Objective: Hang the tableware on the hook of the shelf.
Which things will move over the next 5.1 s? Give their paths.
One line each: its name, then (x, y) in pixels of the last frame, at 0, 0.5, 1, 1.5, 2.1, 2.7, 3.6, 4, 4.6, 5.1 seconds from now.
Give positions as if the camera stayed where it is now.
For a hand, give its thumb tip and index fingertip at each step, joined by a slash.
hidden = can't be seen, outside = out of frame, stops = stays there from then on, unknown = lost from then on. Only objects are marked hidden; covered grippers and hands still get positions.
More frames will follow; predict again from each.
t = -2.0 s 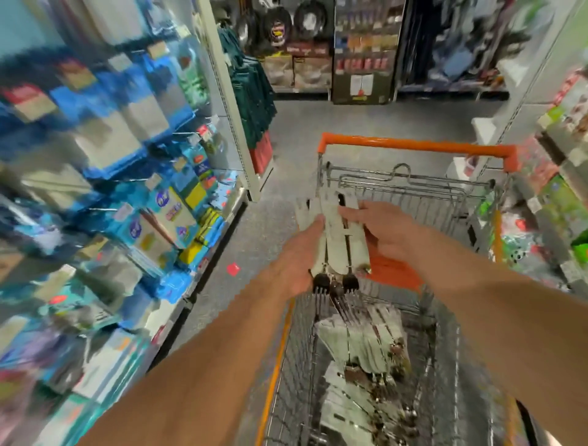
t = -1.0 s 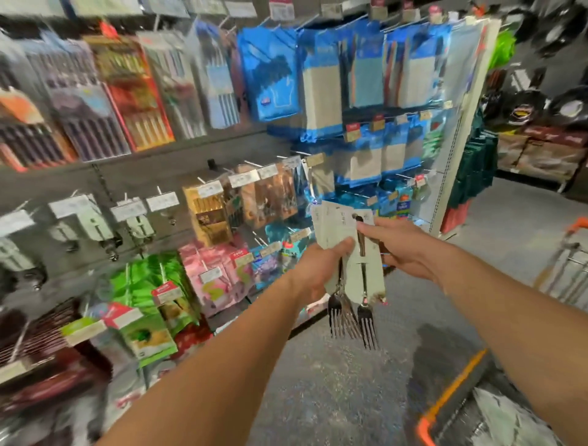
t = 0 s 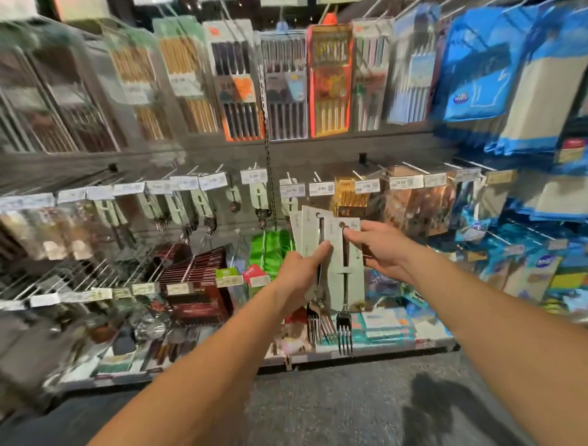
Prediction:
fork on pale card: (345, 276) (316, 232) (295, 213) (289, 209) (288, 184) (288, 184) (288, 184) (288, 184) hidden hidden
fork on pale card: (321, 267) (268, 218) (263, 207) (262, 211) (274, 219) (289, 220) (296, 227) (290, 213) (292, 215) (289, 183)
fork on pale card: (310, 264) (262, 221) (258, 212) (258, 215) (266, 224) (273, 221) (273, 223) (268, 223) (265, 222) (282, 226)
left hand: (333, 239)/(326, 253) (271, 205)/(275, 216) (266, 206)/(268, 219) (267, 205)/(268, 220) (279, 218)/(280, 227) (285, 205)/(286, 223) (276, 208)/(285, 220) (271, 208)/(279, 220) (272, 211)/(275, 222) (290, 223)/(292, 226)
right hand: (343, 233)/(336, 229) (309, 214)/(308, 213) (296, 205)/(298, 203) (296, 206)/(294, 203) (295, 208)/(296, 212) (294, 207)/(293, 207) (292, 216)/(289, 214) (293, 204)/(294, 200) (299, 209)/(298, 211) (296, 206)/(292, 207)

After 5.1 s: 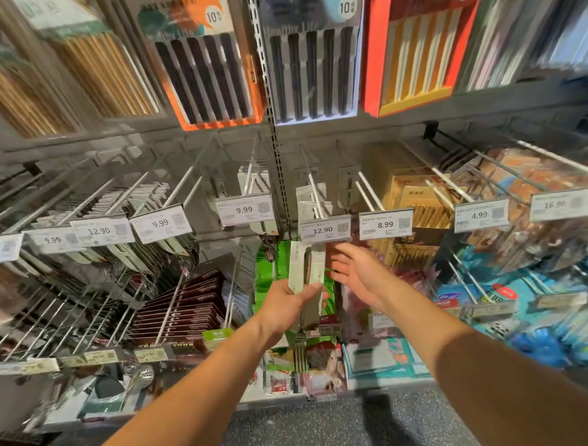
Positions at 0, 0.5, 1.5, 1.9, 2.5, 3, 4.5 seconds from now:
fork on pale card: (305, 290) (323, 276) (325, 265) (330, 268) (331, 269) (327, 269) (326, 267)
left hand: (321, 285)/(323, 287) (320, 263)/(327, 266) (325, 255)/(318, 269) (326, 253)/(323, 265) (324, 253)/(322, 262) (319, 252)/(318, 263) (378, 367)/(378, 362)
right hand: (329, 248)/(322, 249) (333, 245)/(329, 237) (327, 248)/(323, 230) (325, 245)/(324, 231) (322, 247)/(323, 236) (324, 245)/(323, 230) (428, 372)/(417, 363)

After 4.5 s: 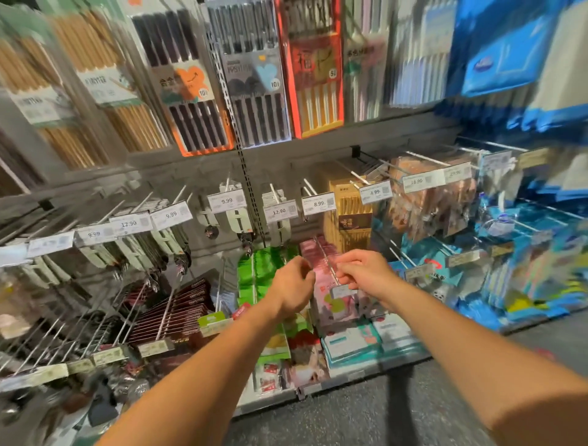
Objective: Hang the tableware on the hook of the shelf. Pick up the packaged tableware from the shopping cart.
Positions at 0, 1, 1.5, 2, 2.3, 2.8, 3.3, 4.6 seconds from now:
left hand: (314, 272)/(315, 272) outside unknown

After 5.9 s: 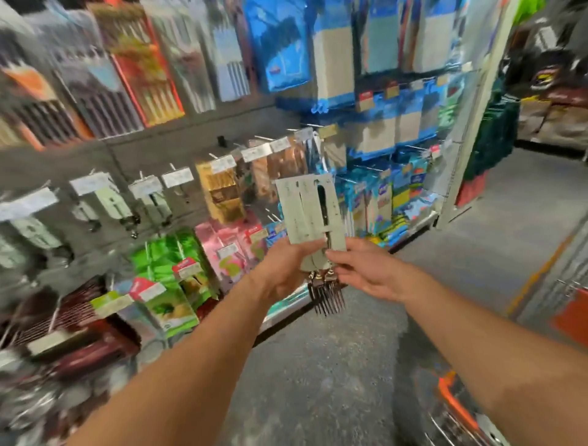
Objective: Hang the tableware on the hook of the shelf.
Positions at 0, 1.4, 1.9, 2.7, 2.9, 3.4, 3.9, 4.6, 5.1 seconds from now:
fork on pale card: (325, 230) (100, 202) (115, 186) (111, 179) (108, 168) stops
fork on pale card: (310, 232) (38, 191) (67, 177) (69, 170) (64, 168) (84, 171) (86, 170) (104, 175) (104, 173)
fork on pale card: (296, 232) (107, 245) (121, 234) (128, 231) (128, 232) (142, 230) (142, 230) (128, 230) (131, 231)
left hand: (324, 246)/(331, 241) (126, 259)/(130, 253) (136, 247)/(138, 240) (141, 237)/(141, 237) (143, 238)/(141, 237) (151, 226)/(157, 232) (160, 234)/(158, 233) (149, 228)/(148, 233) (148, 230)/(148, 233)
right hand: (323, 256)/(317, 248) (168, 252)/(172, 250) (166, 226)/(182, 226) (160, 212)/(171, 217) (164, 213)/(180, 216) (162, 231)/(163, 227) (159, 224)/(169, 226) (176, 230)/(185, 229) (168, 220)/(178, 223)

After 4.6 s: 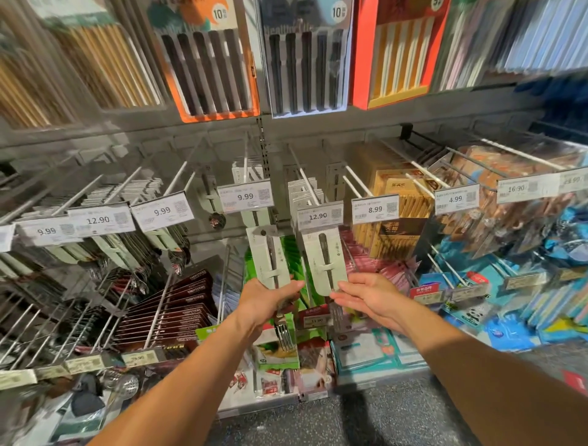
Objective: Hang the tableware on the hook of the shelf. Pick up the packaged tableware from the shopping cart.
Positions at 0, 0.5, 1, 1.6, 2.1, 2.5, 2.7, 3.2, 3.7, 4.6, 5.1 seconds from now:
fork on pale card: (327, 269) (318, 248) (310, 193) (310, 193) (310, 193) (310, 193) (310, 193) hidden hidden hidden hidden
fork on pale card: (272, 274) (274, 273) (283, 275) (322, 274) (325, 266) (323, 256) (320, 251) (314, 240) (309, 220) (343, 254) hidden
left hand: (305, 285)/(298, 286) (301, 284)/(295, 281) (298, 294)/(301, 288) (326, 293)/(327, 283) (328, 284)/(329, 282) (322, 271)/(326, 263) (320, 261)/(323, 260) (312, 249)/(318, 255) (285, 260)/(286, 256) (550, 380)/(526, 394) outside
right hand: (338, 289)/(342, 280) (327, 266)/(333, 264) (323, 251)/(331, 256) (328, 285)/(330, 278) (331, 282)/(334, 275) (330, 269)/(333, 260) (328, 263)/(330, 256) (321, 251)/(332, 250) (318, 244)/(312, 242) (572, 405)/(579, 419) unknown

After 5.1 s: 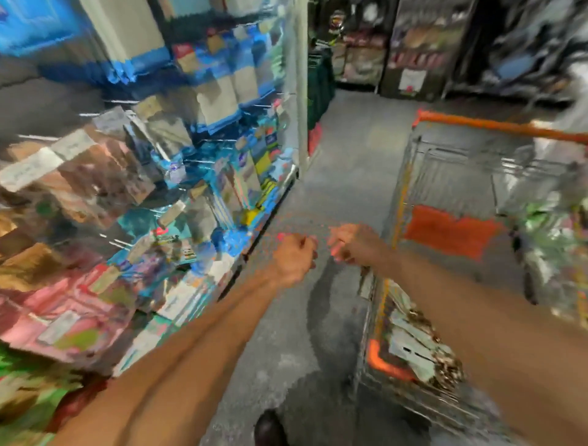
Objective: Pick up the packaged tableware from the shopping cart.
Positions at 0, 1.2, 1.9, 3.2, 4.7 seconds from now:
bunch of carded cutlery: hidden (452, 292) (452, 292) (444, 288) (447, 307)
left hand: (310, 240)/(316, 251) (426, 320)/(428, 323) (433, 295)/(435, 294) (433, 296)/(433, 291) (436, 306)/(432, 304)
right hand: (333, 234)/(331, 244) (457, 340)/(459, 342) (465, 291)/(474, 300) (442, 287)/(458, 280) (439, 308)/(468, 306)

